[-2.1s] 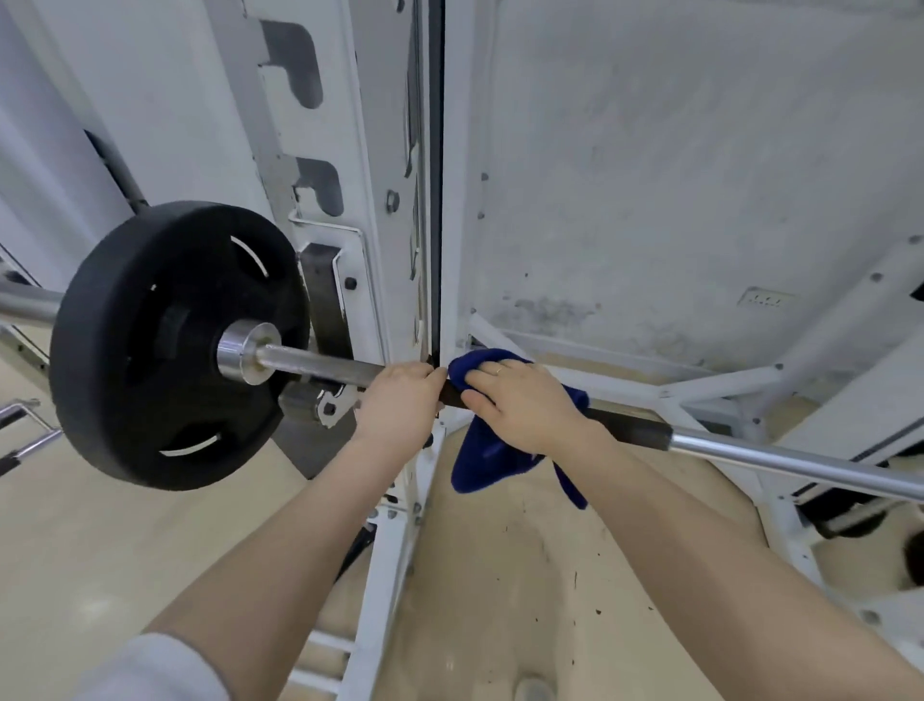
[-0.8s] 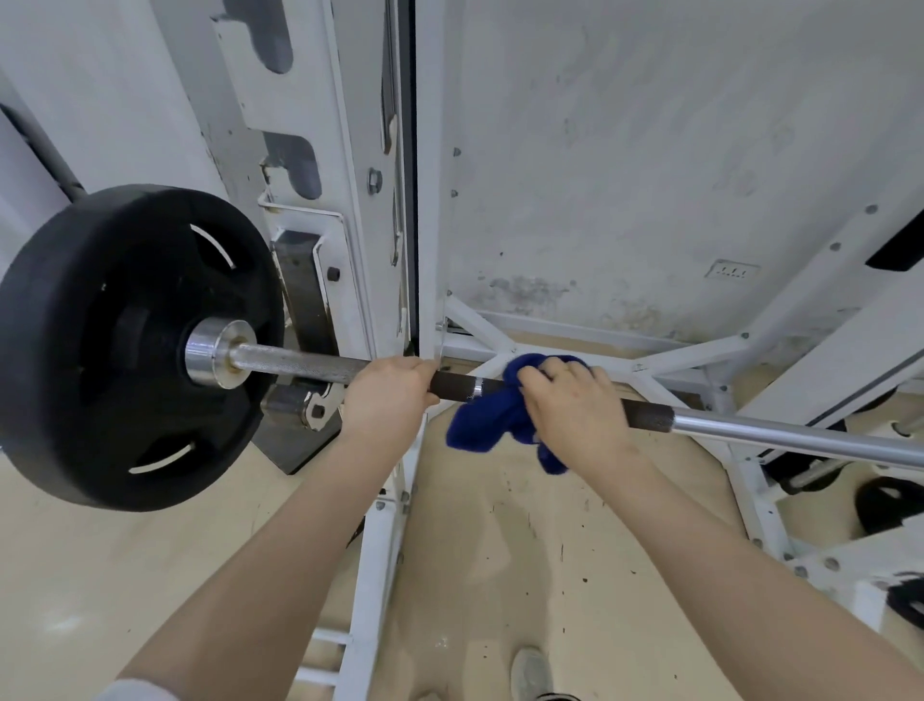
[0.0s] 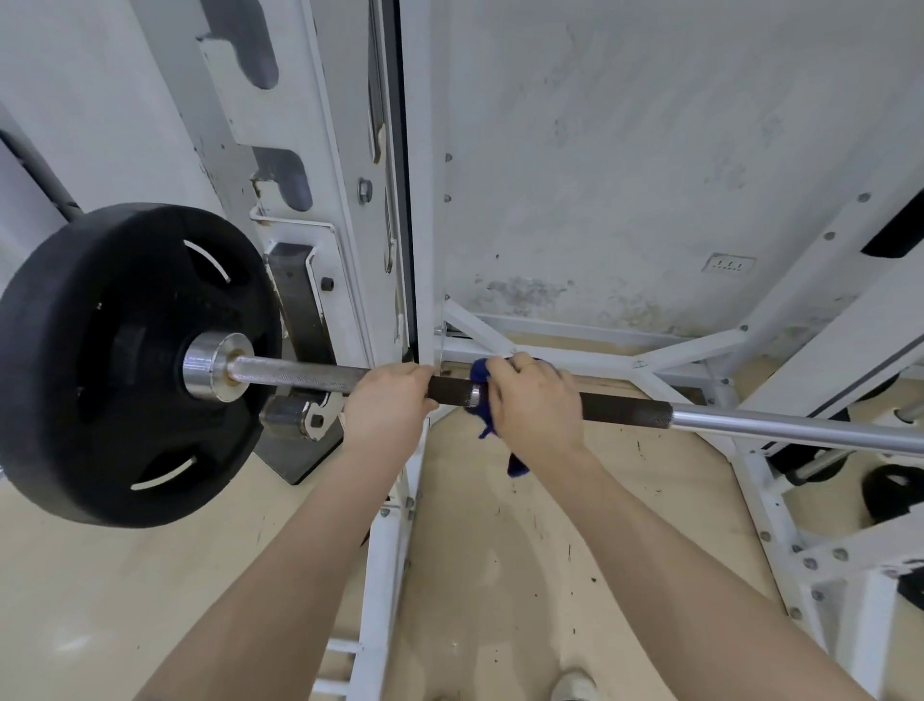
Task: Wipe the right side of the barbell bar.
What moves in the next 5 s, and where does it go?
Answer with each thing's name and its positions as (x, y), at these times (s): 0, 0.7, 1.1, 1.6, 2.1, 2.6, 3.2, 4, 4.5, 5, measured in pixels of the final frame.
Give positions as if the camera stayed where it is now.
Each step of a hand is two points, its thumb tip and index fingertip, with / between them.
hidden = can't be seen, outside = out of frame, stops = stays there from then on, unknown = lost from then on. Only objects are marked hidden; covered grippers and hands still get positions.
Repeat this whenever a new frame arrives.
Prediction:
blue cleaning cloth: (491, 405) (606, 417) (611, 423) (599, 420) (571, 416) (520, 406) (441, 370) (639, 420) (667, 427) (635, 417)
left hand: (433, 390)/(429, 372) (473, 396)/(471, 375) (482, 395)/(470, 378) (482, 397)/(468, 372) (446, 393)/(467, 380) (452, 384)/(450, 374) (397, 373)/(394, 364) (479, 381)/(489, 365) (539, 404)/(541, 373) (535, 395)/(539, 371)
right hand: (500, 409)/(496, 393) (630, 384)/(622, 361) (629, 389)/(624, 369) (614, 392)/(599, 373) (592, 389)/(581, 373) (543, 399)/(538, 380) (431, 412)/(432, 383) (633, 444)/(654, 380) (682, 427)/(686, 389) (656, 402)/(647, 370)

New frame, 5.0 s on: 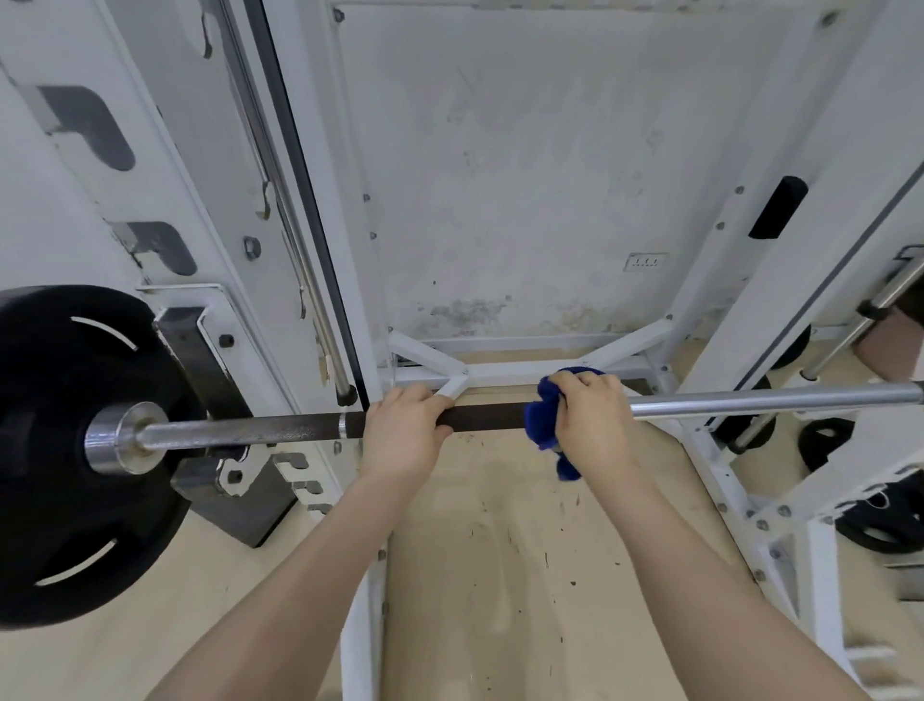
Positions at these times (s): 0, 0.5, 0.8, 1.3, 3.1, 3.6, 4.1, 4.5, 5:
blue cleaning cloth: (547, 419) (495, 410) (416, 436) (327, 475) (472, 450) (502, 450) (532, 450) (576, 438) (545, 473)
left hand: (450, 414)/(453, 390) (424, 421)/(443, 393) (317, 414)/(329, 390) (281, 424)/(296, 404) (352, 465)/(370, 424) (434, 422)/(438, 400) (438, 455)/(429, 431) (440, 455)/(432, 430) (424, 448)/(432, 426)
right hand: (563, 402)/(552, 373) (503, 412)/(492, 398) (422, 410)/(412, 389) (353, 440)/(335, 423) (502, 446)/(505, 449) unknown

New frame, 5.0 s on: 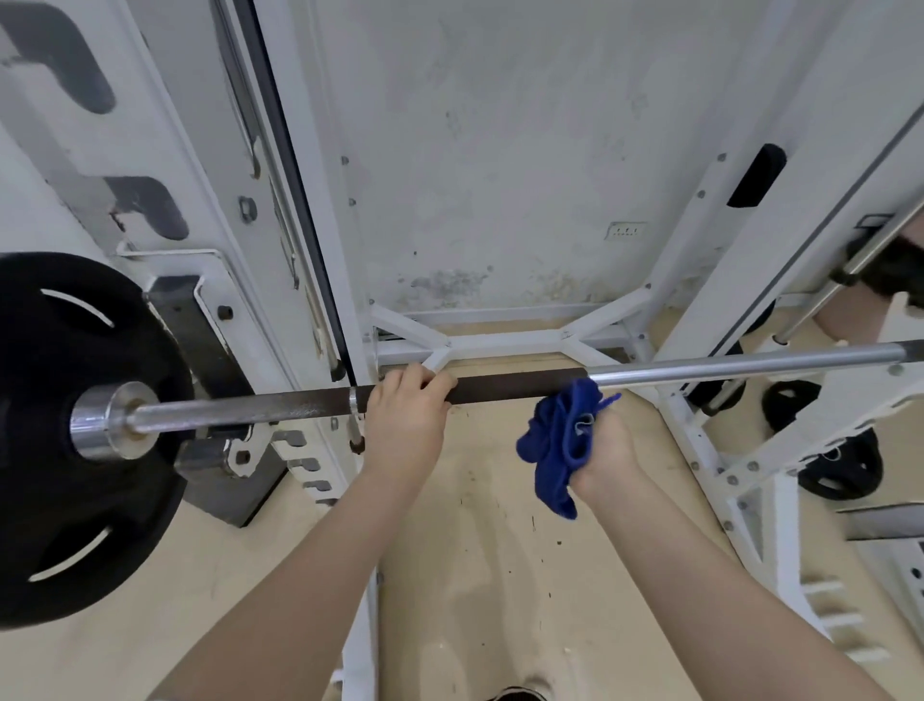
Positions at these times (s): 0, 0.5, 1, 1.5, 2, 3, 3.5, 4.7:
blue cleaning cloth: (562, 441) (486, 358) (454, 379) (420, 372) (425, 377) (451, 407) (473, 408) (507, 430)
left hand: (436, 421)/(443, 398) (387, 392)/(395, 367) (388, 393)/(393, 373) (386, 395)/(392, 374) (390, 396)/(391, 375) (388, 397)/(390, 373) (389, 398)/(391, 375) (418, 399)/(428, 366)
right hand: (564, 414)/(569, 420) (461, 371)/(470, 379) (449, 348)/(459, 347) (418, 356)/(429, 359) (436, 362)/(446, 364) (476, 408)/(480, 397) (508, 383)/(510, 369) (526, 389)/(514, 381)

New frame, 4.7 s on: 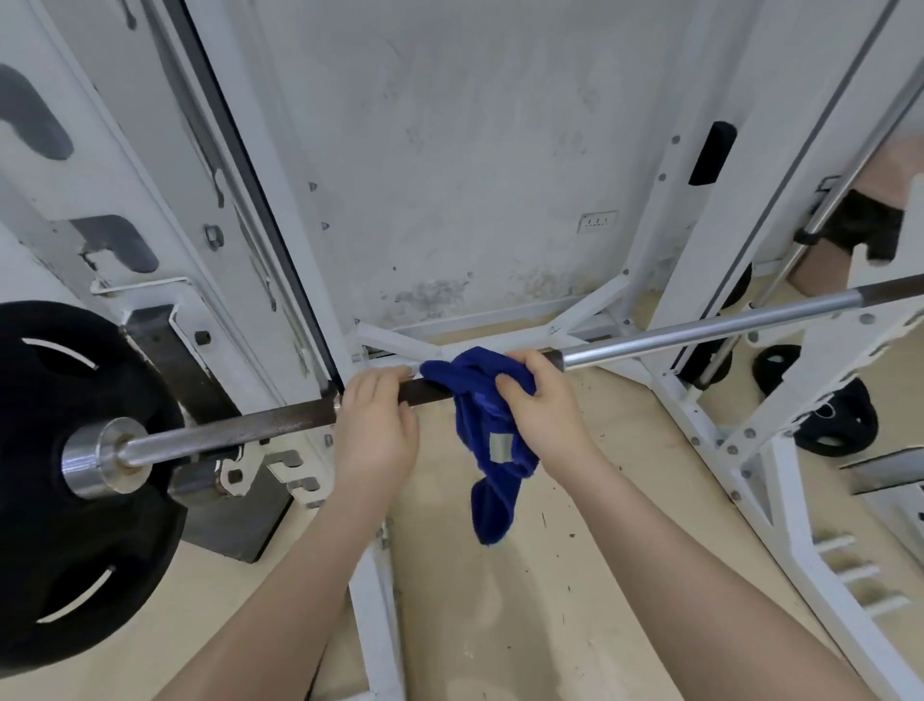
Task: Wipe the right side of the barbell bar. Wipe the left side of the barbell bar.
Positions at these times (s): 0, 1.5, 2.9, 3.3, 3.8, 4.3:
blue cleaning cloth: (488, 416) outside (872, 300) outside outside outside
left hand: (399, 398)/(406, 366) (853, 305)/(849, 284) (837, 301)/(835, 296) (910, 288)/(896, 282) (913, 294)/(902, 278) (900, 298)/(897, 281)
right hand: (501, 375)/(489, 368) outside/(911, 244) (873, 273)/(867, 289) (905, 268)/(902, 290) outside outside

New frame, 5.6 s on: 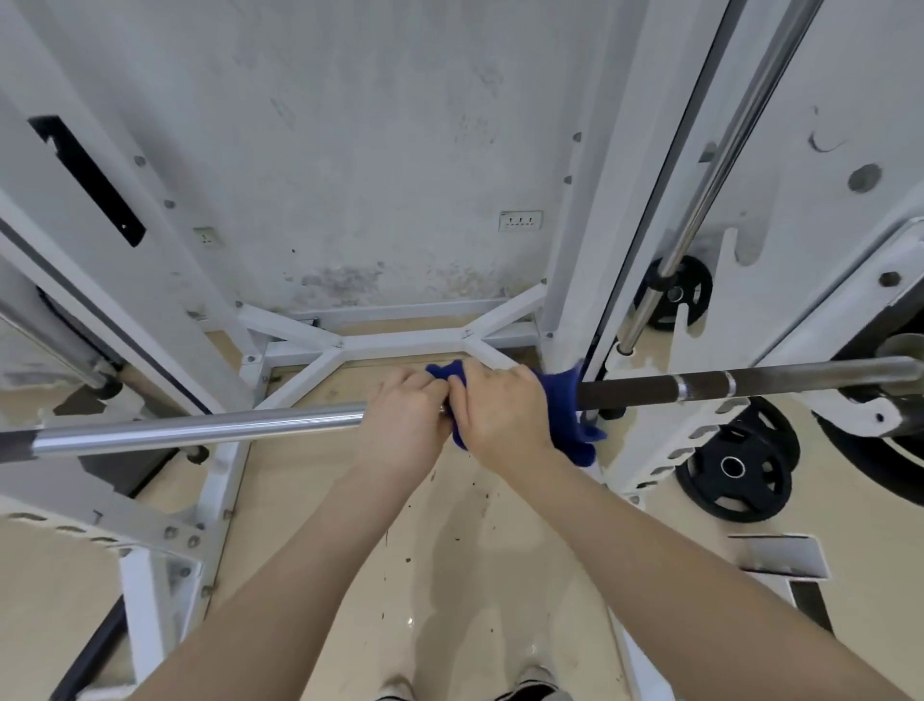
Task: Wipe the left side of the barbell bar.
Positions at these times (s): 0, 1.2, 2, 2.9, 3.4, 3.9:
blue cleaning cloth: (549, 408) (559, 416) (646, 409) (660, 411) (601, 426) (525, 422)
left hand: (443, 423)/(440, 415) (475, 412)/(472, 373) (593, 397)/(585, 371) (590, 398)/(578, 377) (514, 400)/(514, 393) (449, 414)/(446, 388)
right hand: (460, 375)/(478, 400) (587, 352)/(596, 378) (663, 353)/(657, 362) (665, 368)/(659, 385) (625, 353)/(622, 380) (569, 338)/(569, 368)

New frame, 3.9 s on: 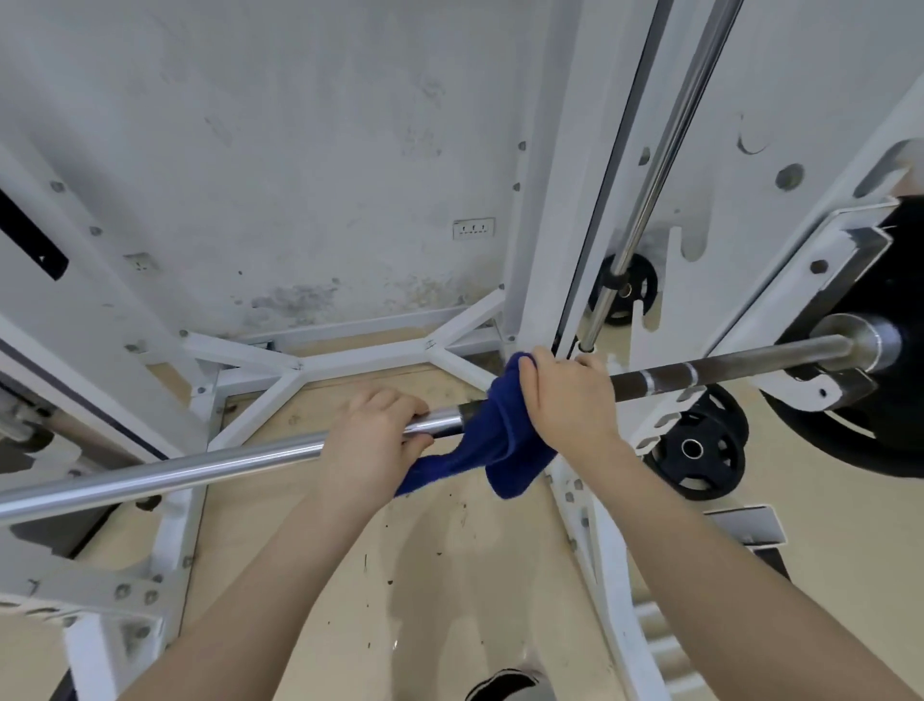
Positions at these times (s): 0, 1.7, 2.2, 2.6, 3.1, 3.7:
blue cleaning cloth: (505, 431) (502, 427) (502, 417) (515, 426) (570, 398) (643, 456)
left hand: (429, 431)/(423, 404) (474, 406)/(479, 402) (460, 404)/(472, 412) (460, 397)/(454, 432) (529, 400)/(505, 388) (637, 384)/(607, 369)
right hand: (542, 344)/(542, 372) (550, 425)/(556, 420) (486, 419)/(489, 411) (549, 413)/(544, 410) (596, 390)/(592, 383) (704, 395)/(684, 374)

